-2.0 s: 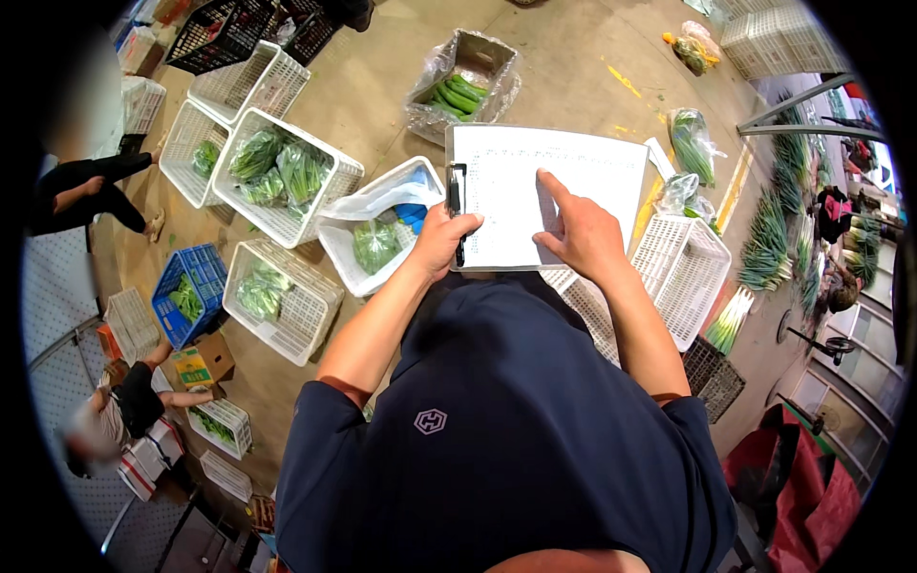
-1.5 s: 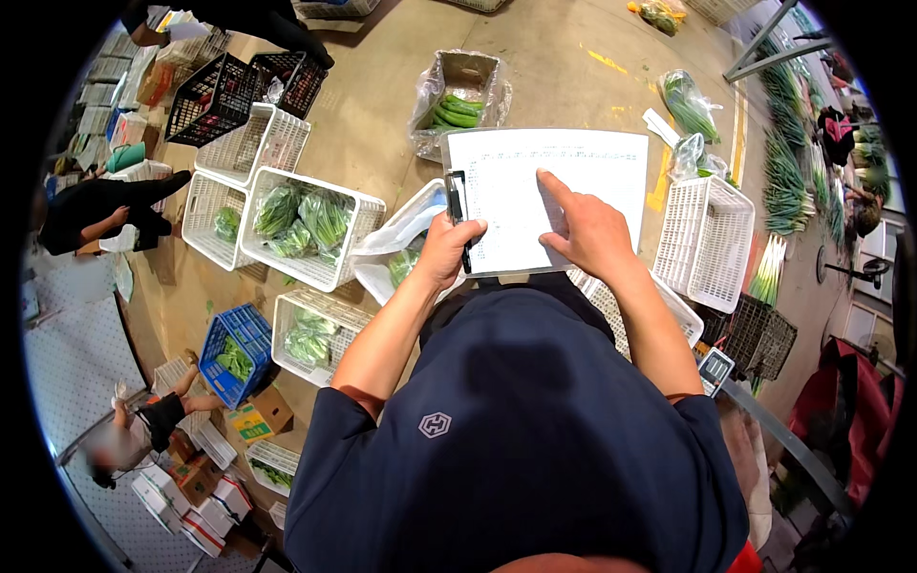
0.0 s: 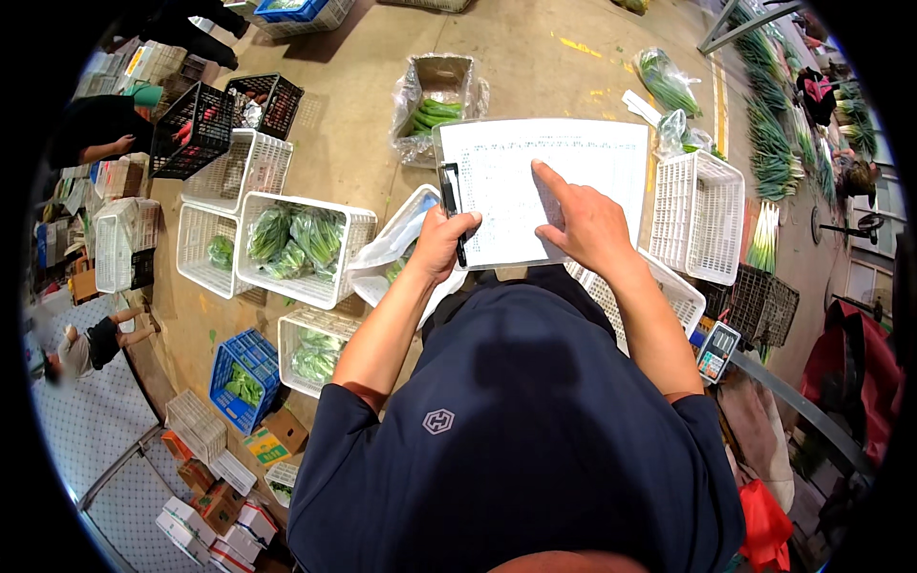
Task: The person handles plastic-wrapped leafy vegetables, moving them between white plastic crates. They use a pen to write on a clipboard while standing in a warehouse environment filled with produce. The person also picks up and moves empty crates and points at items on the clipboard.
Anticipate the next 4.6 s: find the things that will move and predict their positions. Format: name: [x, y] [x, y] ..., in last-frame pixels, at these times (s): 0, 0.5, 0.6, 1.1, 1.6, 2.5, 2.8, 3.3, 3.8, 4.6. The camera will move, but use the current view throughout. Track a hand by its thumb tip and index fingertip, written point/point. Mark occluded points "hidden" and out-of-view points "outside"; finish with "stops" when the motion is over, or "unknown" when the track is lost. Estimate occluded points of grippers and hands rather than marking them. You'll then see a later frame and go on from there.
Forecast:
right hand: [548, 231]/[540, 167] [544, 230]/[535, 166] [545, 229]/[534, 165] [546, 206]/[537, 155] [553, 199]/[543, 154] [548, 204]/[536, 162] stops

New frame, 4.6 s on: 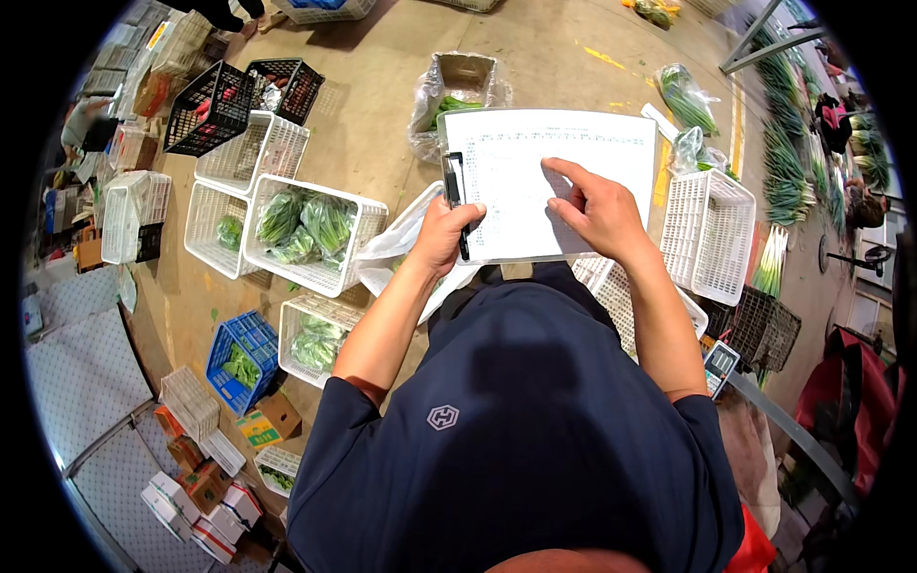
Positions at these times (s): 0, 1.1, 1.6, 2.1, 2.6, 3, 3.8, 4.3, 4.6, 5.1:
clipboard with printed sheet: [549, 185] [568, 162] [634, 95] [634, 21] outside outside outside outside outside hidden
black pen: [457, 206] [477, 177] [561, 94] [573, 17] outside outside outside hidden hidden hidden
left hand: [484, 208]/[492, 188] [505, 180]/[511, 166] [584, 98]/[582, 91] [595, 19]/[592, 20] outside outside outside outside outside outside

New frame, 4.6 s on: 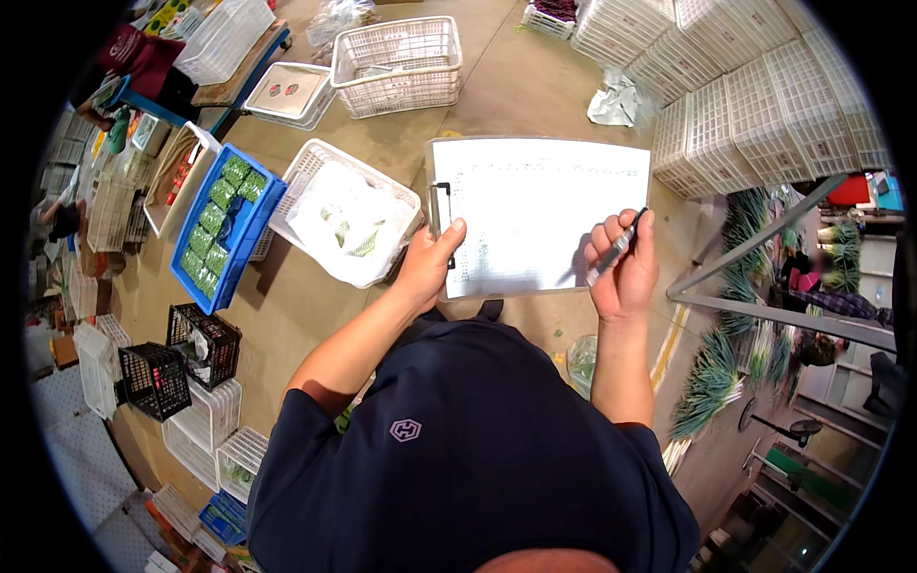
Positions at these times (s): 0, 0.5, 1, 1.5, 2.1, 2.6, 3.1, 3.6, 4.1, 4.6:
black pen: [618, 246] [617, 224] [617, 240] [615, 240] [608, 243] [581, 244] [576, 239] [583, 235] [577, 235] [575, 235]
left hand: [460, 221]/[472, 217] [466, 226]/[485, 217] [464, 229]/[480, 214] [464, 230]/[481, 215] [465, 232]/[481, 217] [462, 233]/[478, 219] [456, 234]/[472, 215] [458, 237]/[471, 213] [457, 247]/[471, 207] [454, 247]/[469, 207]
right hand: [643, 214]/[626, 225] [628, 217]/[608, 195] [589, 219]/[587, 208] [591, 219]/[587, 207] [588, 217]/[590, 200] [559, 221]/[566, 205] [557, 219]/[558, 205] [566, 214]/[567, 195] [560, 215]/[560, 197] [557, 215]/[558, 197]

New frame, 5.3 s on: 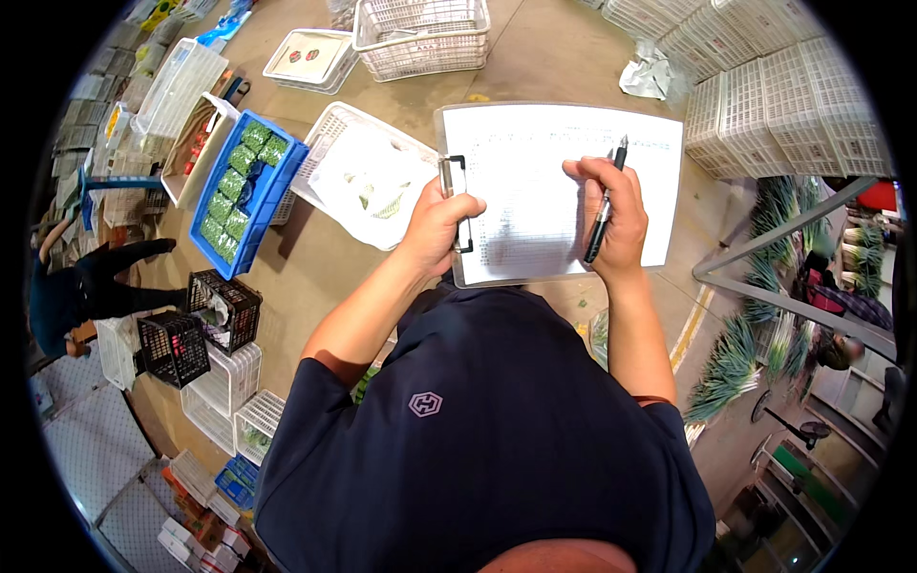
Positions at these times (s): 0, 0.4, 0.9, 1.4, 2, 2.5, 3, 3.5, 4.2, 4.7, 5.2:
clipboard with printed sheet: [559, 191] [557, 195] [559, 192] [561, 189] [555, 181] [545, 173] [535, 182] [534, 185] [542, 189] stops
black pen: [606, 202] [602, 204] [604, 202] [599, 200] [591, 192] [582, 191] [560, 195] [571, 195] [598, 192] stops
left hand: [481, 204]/[495, 171] [482, 196]/[496, 170] [485, 185]/[500, 168] [485, 180]/[497, 166] [483, 177]/[495, 165] [486, 189]/[500, 172] [462, 178]/[473, 166] [460, 181]/[469, 166] [469, 182]/[477, 162] stops
right hand: [590, 181]/[588, 161] [584, 184]/[585, 164] [587, 181]/[587, 162] [580, 180]/[577, 163] [574, 174]/[567, 153] [571, 179]/[557, 155] [552, 184]/[537, 161] [548, 185]/[549, 156] [573, 170]/[565, 157] stops

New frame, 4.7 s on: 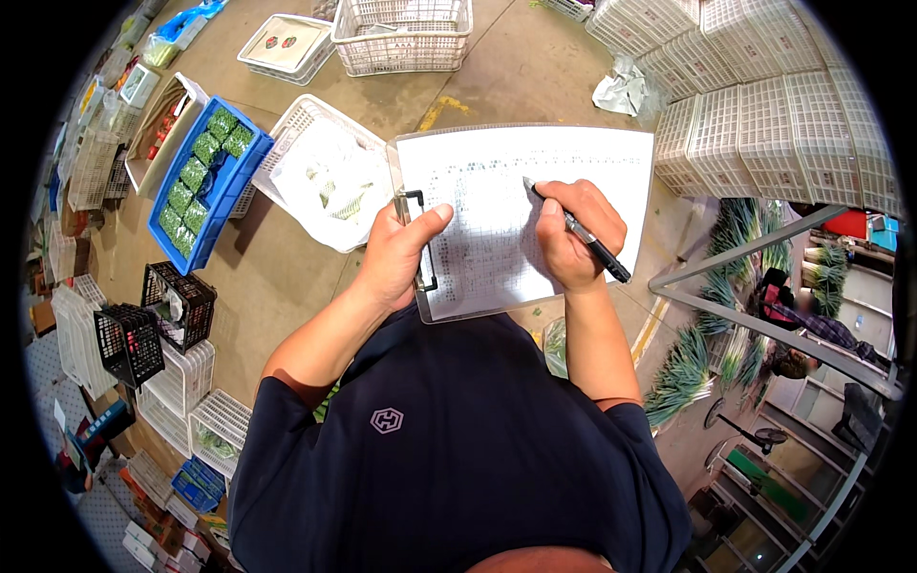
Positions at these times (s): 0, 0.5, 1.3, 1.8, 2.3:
clipboard with printed sheet: [520, 221] [520, 217] [529, 210] [536, 202] [537, 211]
left hand: [448, 210]/[457, 186] [450, 207]/[456, 184] [454, 198]/[459, 175] [468, 201]/[478, 183] [466, 202]/[478, 190]
right hand: [552, 202]/[545, 190] [556, 203]/[550, 191] [569, 206]/[564, 191] [572, 208]/[564, 191] [572, 214]/[565, 200]

